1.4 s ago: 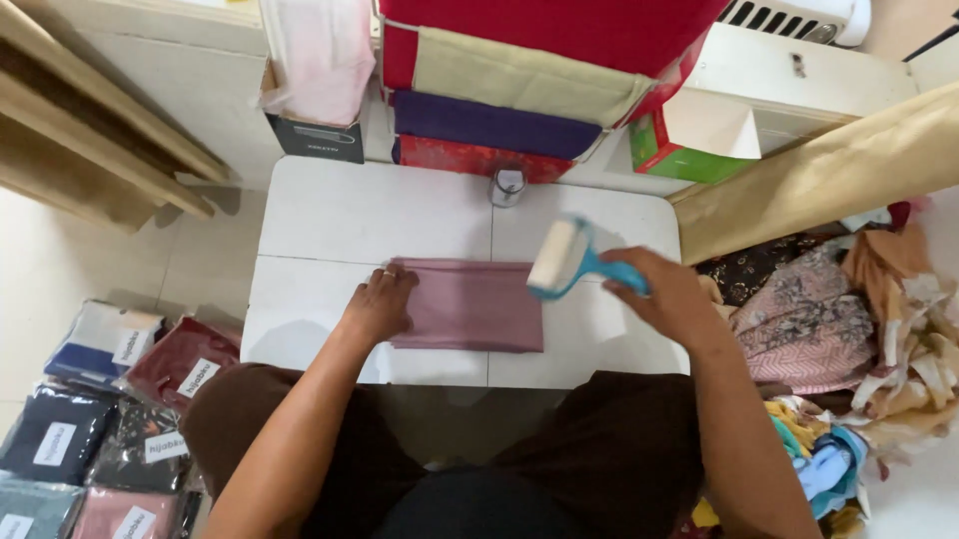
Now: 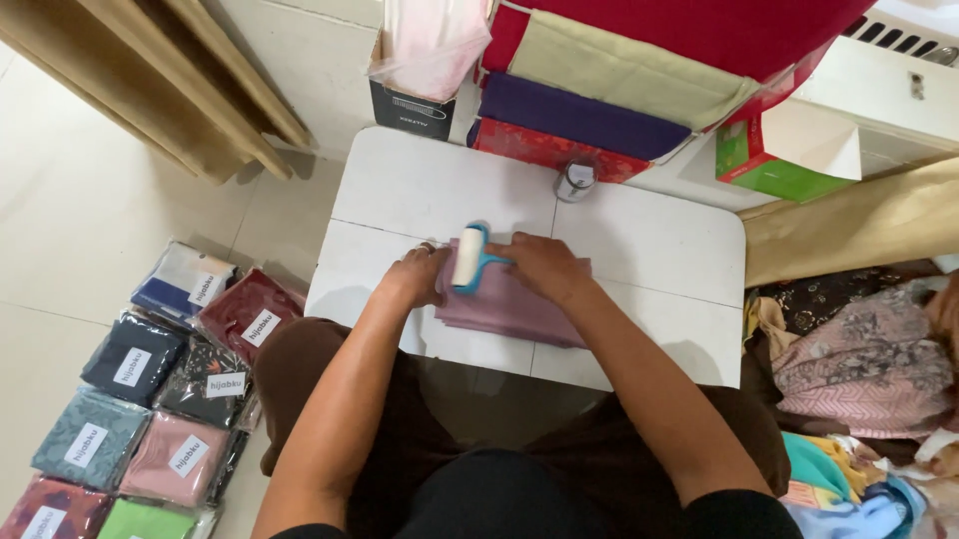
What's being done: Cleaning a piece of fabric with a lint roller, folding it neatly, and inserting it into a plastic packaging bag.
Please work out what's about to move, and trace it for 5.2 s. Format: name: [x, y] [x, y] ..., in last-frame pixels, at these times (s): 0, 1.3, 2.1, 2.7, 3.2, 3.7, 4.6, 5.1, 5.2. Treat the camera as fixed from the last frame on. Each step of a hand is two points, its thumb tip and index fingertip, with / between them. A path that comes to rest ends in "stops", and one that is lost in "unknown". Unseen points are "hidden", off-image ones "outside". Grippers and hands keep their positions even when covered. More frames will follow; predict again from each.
blue-handled lint roller: [485, 259] [562, 320] [581, 328] [517, 287] [553, 290] [615, 330] [605, 319] [878, 172] [834, 161]
left hand: [440, 305]/[446, 254] [433, 314]/[453, 256] [441, 317]/[458, 262] [438, 296]/[447, 248] [448, 294]/[460, 269] [454, 292]/[468, 262] [453, 294]/[462, 256] [468, 285]/[470, 246] [471, 291]/[472, 250]
right hand: [510, 269]/[485, 247] [586, 329]/[573, 313] [608, 341]/[590, 320] [540, 294]/[528, 282] [572, 301]/[563, 285] [639, 341]/[619, 323] [633, 335]/[615, 314] [865, 216]/[904, 172] [836, 204]/[867, 156]

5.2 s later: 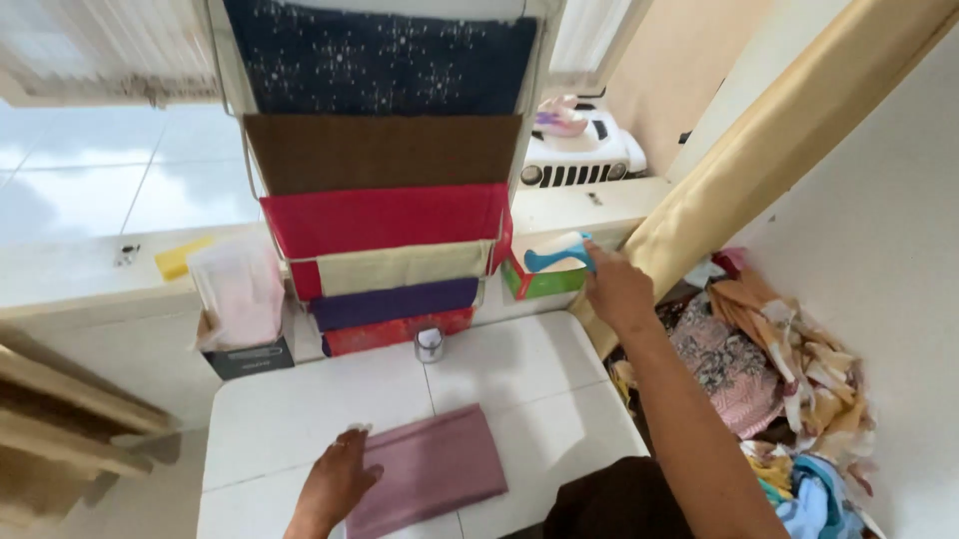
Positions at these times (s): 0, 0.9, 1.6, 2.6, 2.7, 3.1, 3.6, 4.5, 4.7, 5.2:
mauve pink fabric: [427, 472] [438, 473] [428, 424] [432, 442] stops
blue-handled lint roller: [566, 255] [565, 263] [565, 263] [565, 263] [569, 260] [475, 341] [411, 415] [373, 430] [354, 432] [483, 421]
left hand: [375, 473]/[364, 432] [394, 477]/[398, 438] [388, 502]/[392, 444] [393, 455]/[392, 439] [390, 466]/[398, 438] [370, 487]/[372, 435] [377, 480]/[371, 436] [346, 456]/[345, 435] [345, 452]/[350, 435] [372, 478]/[369, 439]
right hand: [593, 277]/[590, 241] [486, 445]/[473, 430] [496, 472]/[485, 437] [560, 268]/[595, 248] [576, 274]/[596, 243] [537, 351]/[522, 321] [445, 406]/[432, 396] [403, 418]/[388, 411] [392, 427]/[370, 416] [519, 424]/[502, 409]

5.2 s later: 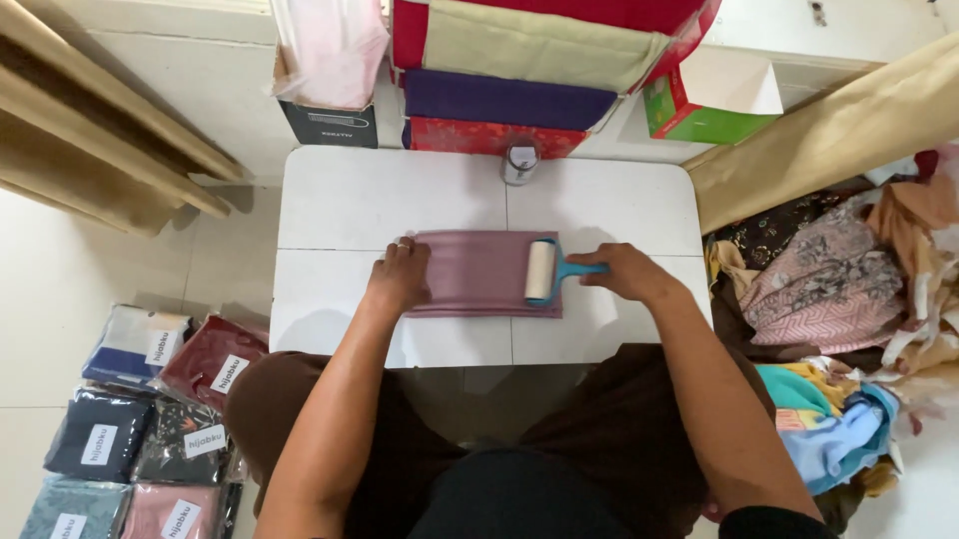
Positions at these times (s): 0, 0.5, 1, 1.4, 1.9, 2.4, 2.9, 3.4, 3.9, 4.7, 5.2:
blue-handled lint roller: [557, 271] [535, 283] [441, 282] [565, 286] [549, 265] [428, 257] [575, 281] [475, 292] [499, 291] [701, 115] [726, 108]
left hand: [420, 293]/[421, 256] [413, 287]/[417, 252] [421, 269]/[428, 236] [414, 283]/[425, 254] [408, 268]/[410, 246] [393, 255]/[402, 228] [417, 295]/[416, 254] [401, 272]/[406, 244] [417, 278]/[421, 253] [466, 305]/[456, 263] [476, 288]/[463, 242]
right hand: [584, 281]/[568, 262] [562, 290]/[544, 275] [465, 294]/[451, 274] [593, 294]/[574, 278] [574, 269]/[559, 255] [450, 265]/[438, 248] [601, 292]/[585, 273] [498, 303]/[483, 286] [524, 298]/[506, 279] [717, 126]/[758, 86] [534, 270]/[558, 256]

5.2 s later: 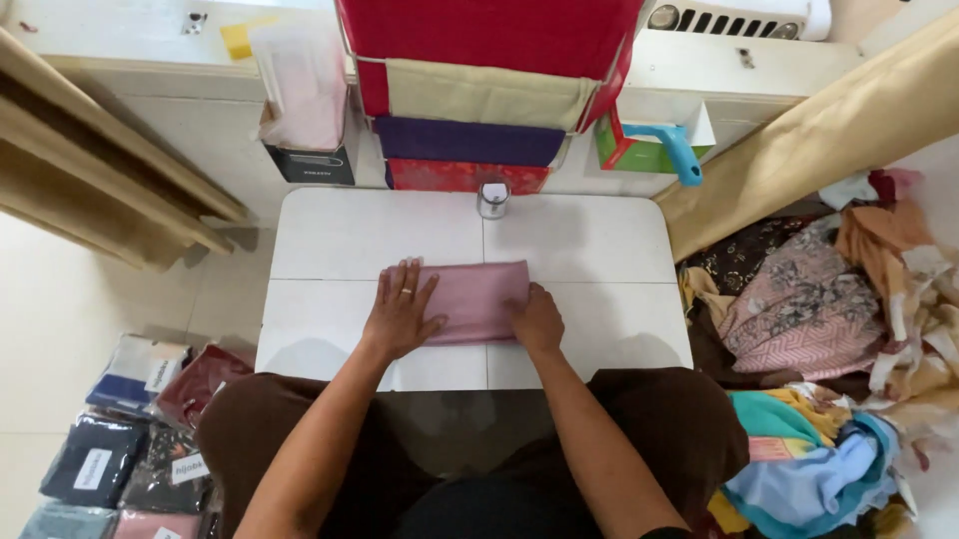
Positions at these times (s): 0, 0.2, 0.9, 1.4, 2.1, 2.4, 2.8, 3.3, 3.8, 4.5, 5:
clear plastic packaging bag: hidden hidden hidden hidden hidden hidden hidden [245, 114] [3, 59] [489, 282] [462, 260]
left hand: [444, 320]/[433, 277] [472, 290]/[459, 252] [443, 281]/[455, 281] [443, 309]/[427, 277] [445, 326]/[449, 293] [453, 329]/[443, 285] [245, 221]/[245, 205] [251, 109]/[244, 110] outside [465, 297]/[459, 307] [408, 320]/[387, 291]
right hand: [505, 302]/[530, 289] [514, 301]/[524, 300] [503, 293]/[511, 280] [457, 301]/[467, 270] [460, 311]/[450, 275] [453, 313]/[447, 279] [486, 298]/[510, 255] [518, 316]/[513, 285] [492, 298]/[492, 271] [588, 246]/[492, 230] [517, 268]/[522, 237]

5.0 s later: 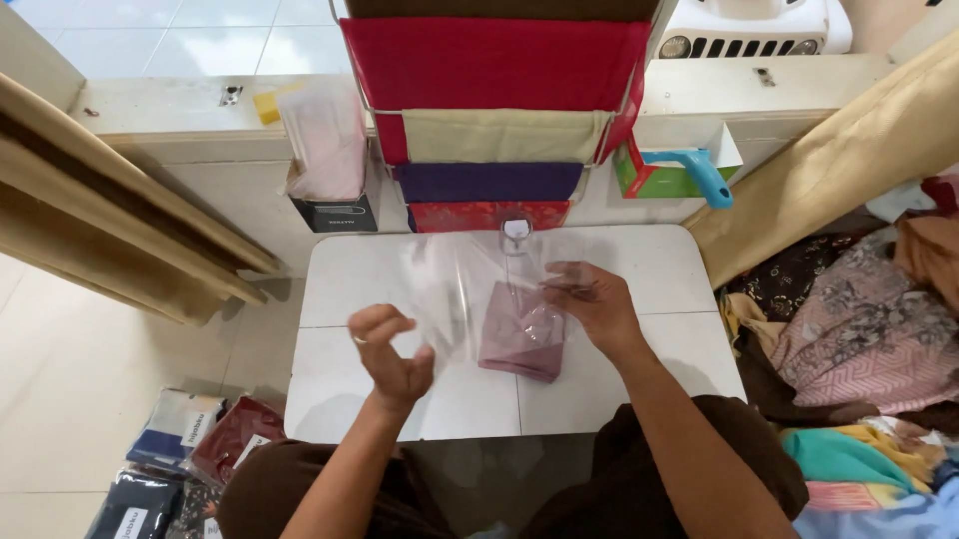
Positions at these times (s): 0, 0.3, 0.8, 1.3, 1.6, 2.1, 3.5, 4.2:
mauve pink fabric: [523, 331] [523, 331] [523, 331] [523, 331] [520, 329] [541, 329] [511, 338] [488, 354]
clear plastic packaging bag: [479, 292] [432, 323] [405, 332] [389, 320] [371, 314] stops
left hand: [435, 354]/[416, 325] [462, 327]/[398, 246] [418, 341]/[409, 280] [431, 371]/[425, 335] [420, 374]/[417, 333] [424, 369]/[426, 322] [477, 345]/[479, 310] [471, 352]/[491, 329]
right hand: [543, 299]/[547, 269] [513, 334]/[511, 284] [485, 346]/[485, 321] [502, 291]/[516, 264] [529, 319]/[534, 280] [550, 331]/[556, 304] [553, 339]/[547, 309] [501, 379]/[486, 317]

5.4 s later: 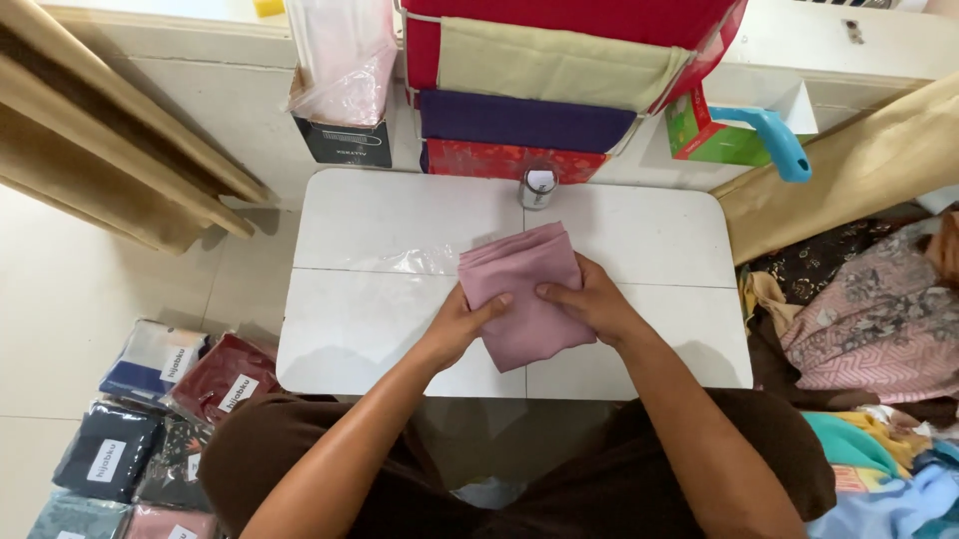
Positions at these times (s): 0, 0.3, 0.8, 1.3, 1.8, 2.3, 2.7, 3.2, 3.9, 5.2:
mauve pink fabric: [526, 296] [531, 308] [535, 322] [519, 308] [509, 297] [519, 308] [510, 300] [516, 307] [541, 314] [542, 313]
clear plastic packaging bag: [417, 273] [417, 273] [417, 273] [417, 273] [417, 273] [417, 273] [417, 273] [417, 273] [437, 294] [463, 295]
left hand: [512, 304]/[500, 269] [507, 324]/[507, 272] [501, 320]/[517, 295] [512, 342]/[497, 266] [523, 318]/[499, 269] [514, 303]/[506, 280] [522, 296]/[501, 274] [523, 305]/[503, 272] [486, 324]/[487, 301] [492, 301]/[496, 293]
right hand: [537, 294]/[537, 261] [555, 310]/[545, 266] [565, 323]/[558, 309] [545, 327]/[529, 287] [512, 337]/[510, 291] [545, 339]/[523, 298] [504, 351]/[512, 290] [523, 334]/[513, 292] [560, 325]/[549, 304] [559, 329]/[535, 267]

